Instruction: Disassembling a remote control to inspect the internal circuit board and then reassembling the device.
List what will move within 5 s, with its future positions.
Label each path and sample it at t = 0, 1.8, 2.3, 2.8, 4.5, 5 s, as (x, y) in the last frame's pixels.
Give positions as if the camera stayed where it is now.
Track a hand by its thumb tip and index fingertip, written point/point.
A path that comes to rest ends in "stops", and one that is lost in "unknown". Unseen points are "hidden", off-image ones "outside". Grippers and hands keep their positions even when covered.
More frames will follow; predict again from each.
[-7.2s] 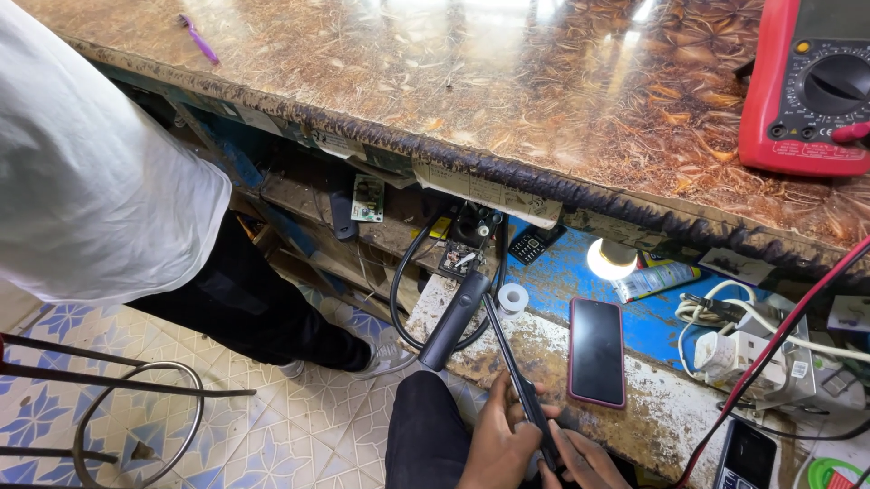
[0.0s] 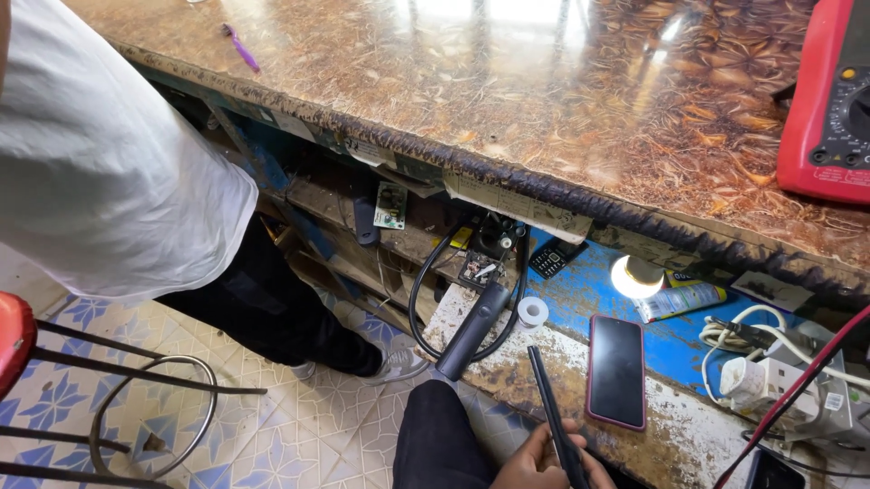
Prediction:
black remote control with white buttons: (559, 432) (552, 429) (506, 419) (502, 413) (511, 422) (513, 420)
left hand: (568, 452)/(579, 429) (567, 464)/(567, 426) (525, 448)/(514, 410) (521, 432)/(513, 411) (530, 435)/(520, 416) (531, 434)/(520, 411)

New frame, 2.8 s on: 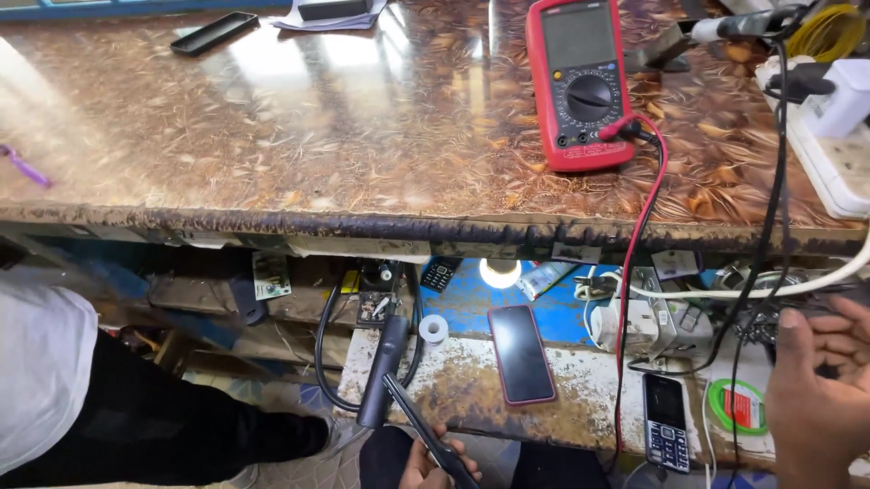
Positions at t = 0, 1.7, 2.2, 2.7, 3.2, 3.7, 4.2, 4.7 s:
black remote control with white buttons: (432, 439) (440, 444) (438, 443) (439, 433) (425, 418) (405, 410) (400, 412) (409, 405)
small thin metal pry tool: hidden hidden hidden hidden (506, 476) (480, 460) (476, 459) (471, 450)
left hand: (452, 449)/(443, 431) (459, 450)/(448, 434) (455, 450)/(443, 431) (455, 442)/(420, 433) (447, 430)/(412, 408) (432, 422)/(402, 391) (427, 421)/(394, 391) (445, 424)/(390, 406)

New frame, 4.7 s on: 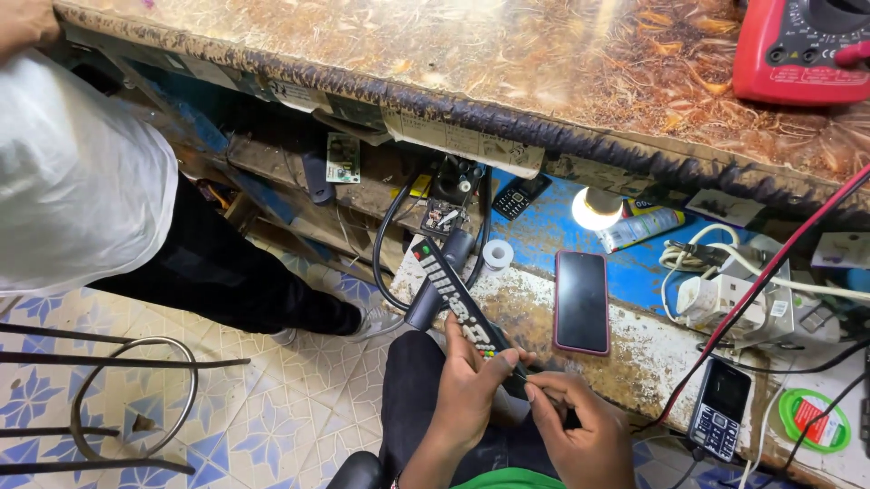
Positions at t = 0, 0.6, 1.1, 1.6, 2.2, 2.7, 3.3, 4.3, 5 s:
black remote control with white buttons: (472, 318) (478, 326) (484, 324) (481, 324) (476, 326) (480, 326) (472, 338) (509, 343) (509, 347)
small thin metal pry tool: (525, 378) (531, 378) hidden hidden (518, 368) (522, 365) (516, 362) hidden hidden
left hand: (512, 346)/(448, 313) (511, 349)/(462, 304) (491, 335)/(481, 304) (492, 335)/(488, 311) (507, 341)/(455, 320) (510, 346)/(464, 312) (502, 358)/(449, 321) (535, 381)/(521, 339) (532, 383)/(506, 323)
right hand: (532, 395)/(528, 381) (536, 390)/(532, 375) (536, 387)/(535, 378) (532, 386)/(529, 377) (520, 386)/(518, 376) (523, 379)/(519, 369) (532, 374)/(528, 363) (532, 361)/(532, 345) (532, 364)/(531, 350)

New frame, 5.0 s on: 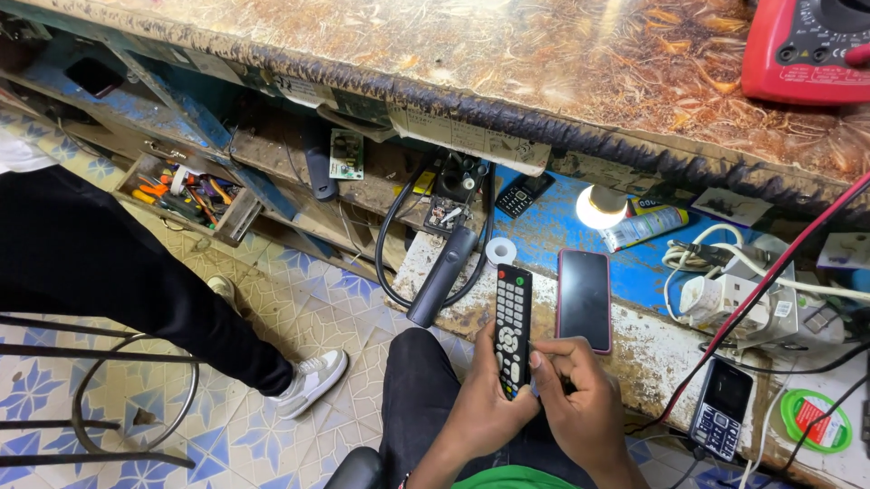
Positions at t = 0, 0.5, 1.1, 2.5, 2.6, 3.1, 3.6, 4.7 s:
black remote control with white buttons: (513, 344) (510, 342) (513, 343) (502, 342) (502, 344) (515, 351) (522, 355) (518, 362)
left hand: (536, 379)/(510, 320) (531, 385)/(521, 340) (539, 386)/(519, 345) (527, 367)/(510, 339) (527, 366)/(513, 339) (537, 377)/(525, 321) (544, 383)/(533, 326) (534, 385)/(525, 338)
right hand: (536, 361)/(535, 347) (544, 358)/(543, 345) (536, 360)/(538, 349) (535, 365)/(529, 352) (533, 368)/(527, 357) (548, 348)/(549, 339) (550, 341)/(550, 331) (549, 342)/(554, 341)

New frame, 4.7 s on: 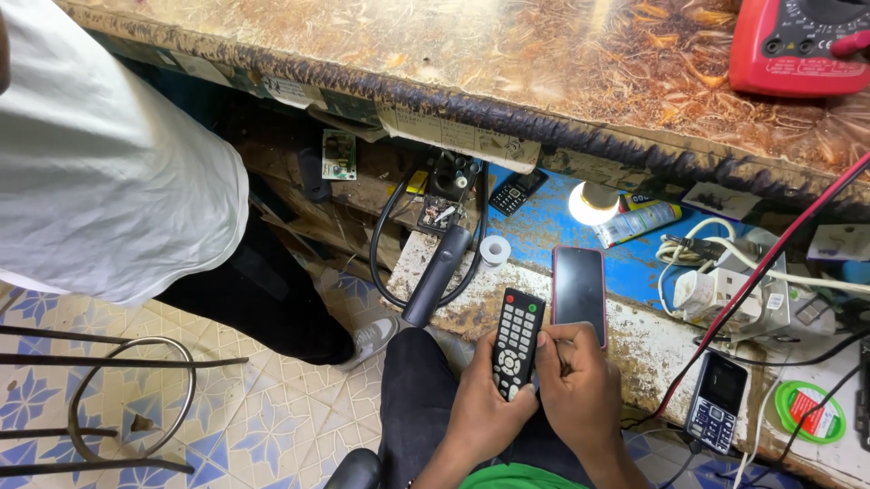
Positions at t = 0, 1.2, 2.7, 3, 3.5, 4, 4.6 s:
black remote control with white buttons: (513, 360) (508, 367) (512, 374) (512, 373) (494, 379) (493, 370) (508, 364)
small thin metal pry tool: hidden (539, 330) hidden hidden (513, 357) hidden hidden
left hand: (528, 383)/(519, 336) (525, 386)/(519, 342) (529, 388)/(504, 328) (529, 385)/(507, 327) (492, 354)/(483, 324) (486, 345)/(489, 314) (507, 348)/(514, 326)
right hand: (543, 340)/(548, 339) (546, 344)/(546, 330) (541, 348)/(540, 343) (540, 351)/(545, 341) (539, 370)/(522, 365) (506, 390)/(505, 371) (516, 389)/(519, 365)

